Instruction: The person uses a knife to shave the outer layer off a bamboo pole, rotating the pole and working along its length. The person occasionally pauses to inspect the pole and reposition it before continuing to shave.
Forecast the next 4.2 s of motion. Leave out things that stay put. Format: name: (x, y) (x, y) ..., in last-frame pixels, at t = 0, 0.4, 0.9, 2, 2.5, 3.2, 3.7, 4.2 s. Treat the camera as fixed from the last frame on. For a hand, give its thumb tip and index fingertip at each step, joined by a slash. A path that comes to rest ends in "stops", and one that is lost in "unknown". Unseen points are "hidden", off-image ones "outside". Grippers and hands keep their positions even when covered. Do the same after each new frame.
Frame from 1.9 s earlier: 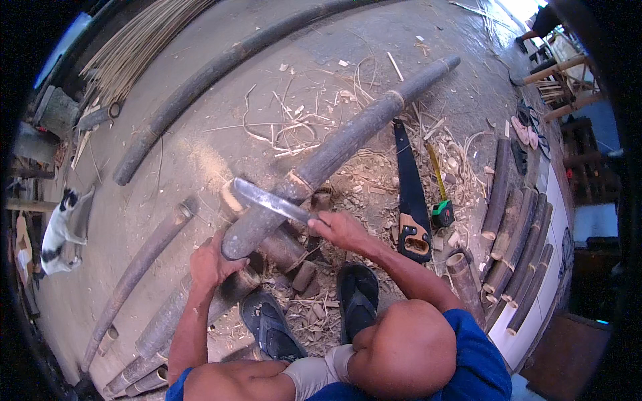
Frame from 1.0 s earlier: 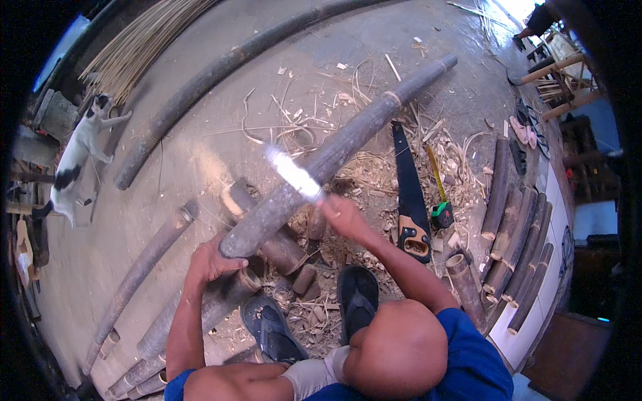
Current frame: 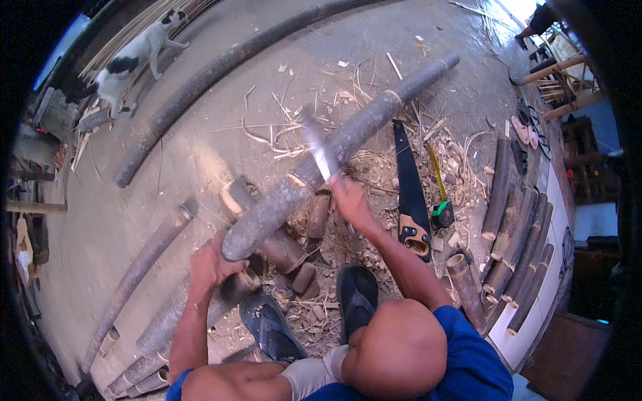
long steel knife: (325, 163) (296, 191) (309, 172) (334, 155) (288, 208) (309, 182) (344, 154) (298, 195)
right hand: (330, 187)/(332, 200) (320, 197)/(328, 206) (326, 192)/(333, 204) (334, 187)/(336, 199) (320, 206)/(332, 212) (330, 190)/(340, 199) (333, 188)/(337, 203) (321, 200)/(331, 207)

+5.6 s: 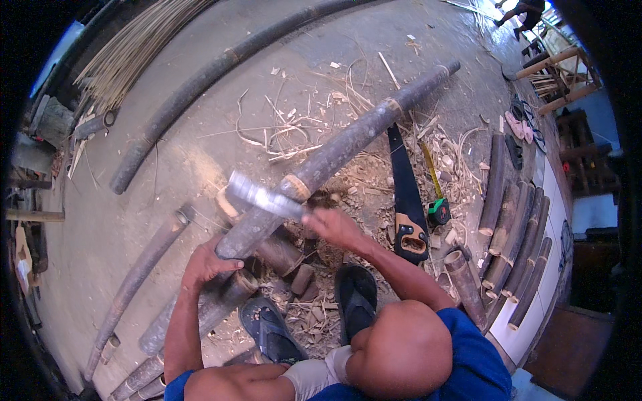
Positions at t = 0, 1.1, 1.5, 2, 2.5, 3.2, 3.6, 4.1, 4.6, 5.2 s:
thick gray bamboo pole: (342, 146) (322, 164) (319, 166) (346, 141) (347, 139) (348, 136) (349, 134) (345, 137) stops
long steel knife: (279, 205) (339, 190) (349, 186) (308, 183) (297, 190) (316, 169) (332, 160) (281, 215) (333, 154) (282, 198)
left hand: (242, 267)/(231, 239) (247, 261)/(219, 228) (221, 290)/(194, 263) (251, 262)/(226, 233) (248, 264)/(225, 235) (247, 264)/(226, 239) stops
right hand: (310, 216)/(318, 222) (344, 212)/(344, 227) (356, 209)/(356, 222) (330, 189)/(337, 201) (316, 209)/(322, 216) (322, 197)/(326, 208) (322, 197)/(325, 209) (308, 218)/(319, 221) (330, 184)/(335, 199) (310, 213)/(320, 220)

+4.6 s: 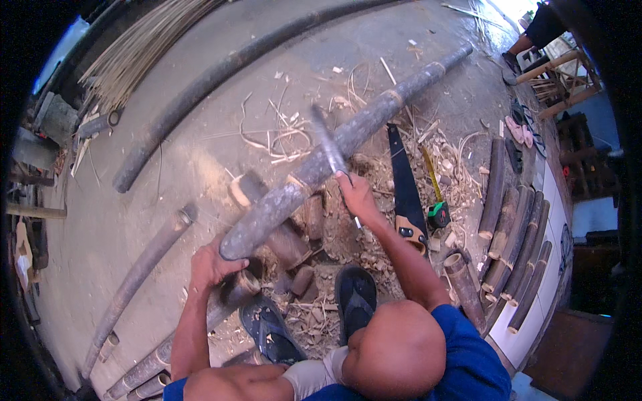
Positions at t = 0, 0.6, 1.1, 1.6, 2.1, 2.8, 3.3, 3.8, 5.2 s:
long steel knife: (335, 157) (284, 200) (332, 157) (306, 181) (295, 185) (284, 203) (328, 162) (306, 180) (308, 173)
right hand: (331, 187)/(336, 202) (312, 215)/(321, 222) (333, 180)/(335, 195) (321, 196)/(327, 204) (316, 206)/(325, 215) (310, 216)/(320, 222) (330, 186)/(331, 200) (323, 193)/(333, 205) (326, 189)/(335, 202)

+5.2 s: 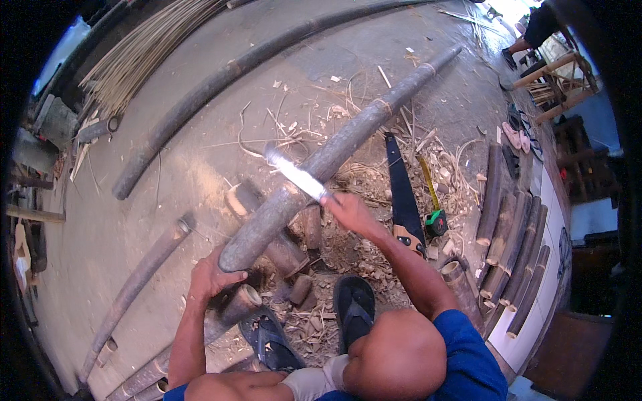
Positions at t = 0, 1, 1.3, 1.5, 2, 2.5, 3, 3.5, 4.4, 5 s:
long steel knife: (306, 182) (300, 189) (276, 230) (316, 172) (322, 170) (285, 205) (331, 166) (280, 216) (326, 170) (290, 193)
right hand: (324, 198)/(333, 212) (321, 200)/(332, 212) (305, 229)/(317, 236) (322, 196)/(324, 209) (328, 195)/(329, 209) (315, 211)/(322, 221) (321, 203)/(324, 217) (308, 221)/(320, 229) (323, 197)/(326, 211) (307, 215)/(316, 225)

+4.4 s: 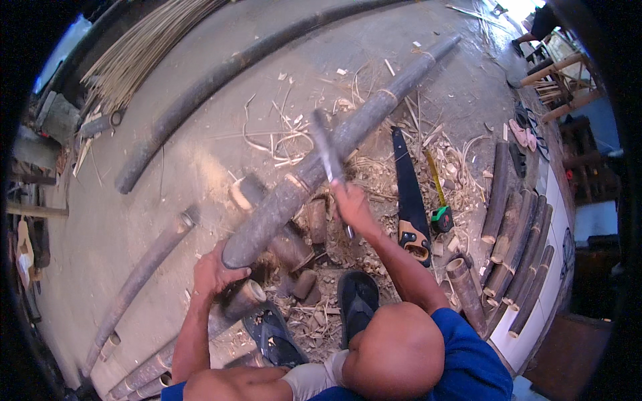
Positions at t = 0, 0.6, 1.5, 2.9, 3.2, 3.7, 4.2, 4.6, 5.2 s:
long steel knife: (332, 163) (295, 187) (286, 207) (284, 218) (306, 187) (319, 167) (290, 200) (302, 180) (284, 221)
left hand: (247, 274)/(228, 242) (248, 273)/(227, 238) (248, 273)/(228, 236) (249, 276)/(232, 240) (248, 274)/(237, 241) (246, 274)/(239, 244) (243, 272)/(240, 246) stops
right hand: (329, 191)/(331, 205) (313, 209)/(321, 219) (311, 214)/(321, 218) (315, 214)/(326, 222) (321, 204)/(335, 210) (326, 197)/(331, 210) (322, 205)/(331, 213) (325, 195)/(334, 208) (316, 227)/(327, 234)

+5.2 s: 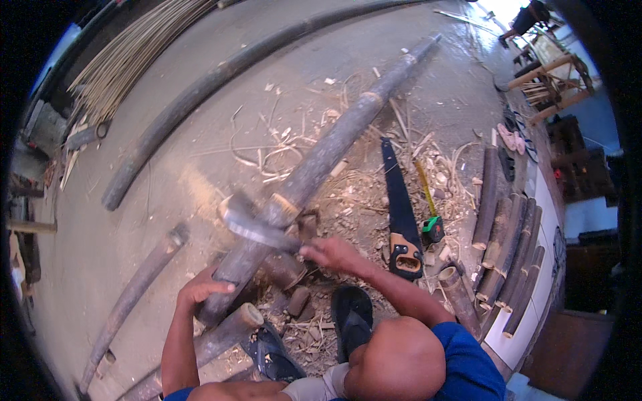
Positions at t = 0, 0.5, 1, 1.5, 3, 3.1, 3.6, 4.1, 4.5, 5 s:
thick gray bamboo pole: (329, 150) (334, 148) (332, 173) (334, 229) (46, 337) (50, 337) (110, 309) (156, 336) (160, 324) (154, 328)
long steel knife: (275, 239) (367, 220) (360, 231) (351, 245) stops
left hand: (233, 288)/(233, 267) (240, 293)/(221, 259) (217, 341)/(206, 311) outside/(276, 398) (81, 397)/(40, 292) (76, 388)/(42, 294) (118, 347)/(121, 312) (154, 334)/(163, 316) (166, 323)/(177, 318) (231, 261)/(200, 236)
right hand: (307, 243)/(318, 249) (370, 245)/(379, 242) (349, 164)/(328, 166) (345, 213)/(320, 216) (299, 324)/(262, 281) (305, 326)/(267, 283) (326, 271)/(309, 224) (312, 241)/(287, 209) (290, 233)/(271, 201) (313, 233)/(318, 210)

